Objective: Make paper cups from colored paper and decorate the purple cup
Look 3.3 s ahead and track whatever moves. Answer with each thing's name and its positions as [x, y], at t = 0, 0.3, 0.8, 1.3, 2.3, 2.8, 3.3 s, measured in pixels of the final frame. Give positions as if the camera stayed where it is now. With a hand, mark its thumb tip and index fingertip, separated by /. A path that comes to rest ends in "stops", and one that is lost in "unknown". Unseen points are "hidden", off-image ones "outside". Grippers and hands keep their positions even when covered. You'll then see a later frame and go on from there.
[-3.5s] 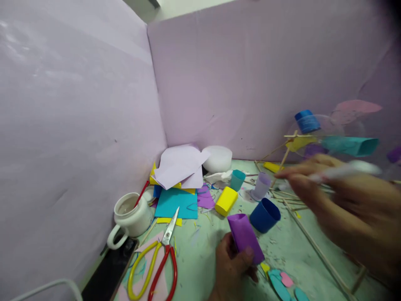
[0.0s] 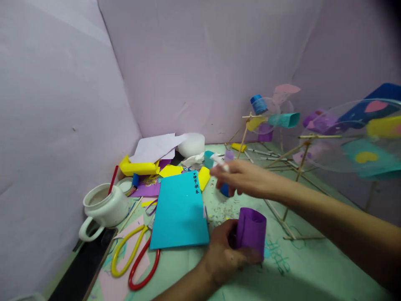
purple paper cup: [251, 234] [250, 224] [238, 207] [240, 211] [246, 206] [245, 210] [239, 207]
white marker with green tip: [222, 166] [332, 177] [288, 205] [268, 210] [274, 207] [271, 208] [266, 206]
left hand: [261, 258]/[254, 230] [264, 246]/[251, 217] [250, 222]/[237, 200] [252, 231]/[240, 203] [263, 222]/[245, 198] [252, 222]/[239, 203] [246, 215]/[236, 203]
right hand: [209, 171]/[216, 187] [337, 148]/[292, 176] [262, 197]/[260, 185] [245, 216]/[245, 189] [251, 208]/[253, 187] [249, 209]/[250, 187] [247, 214]/[245, 188]

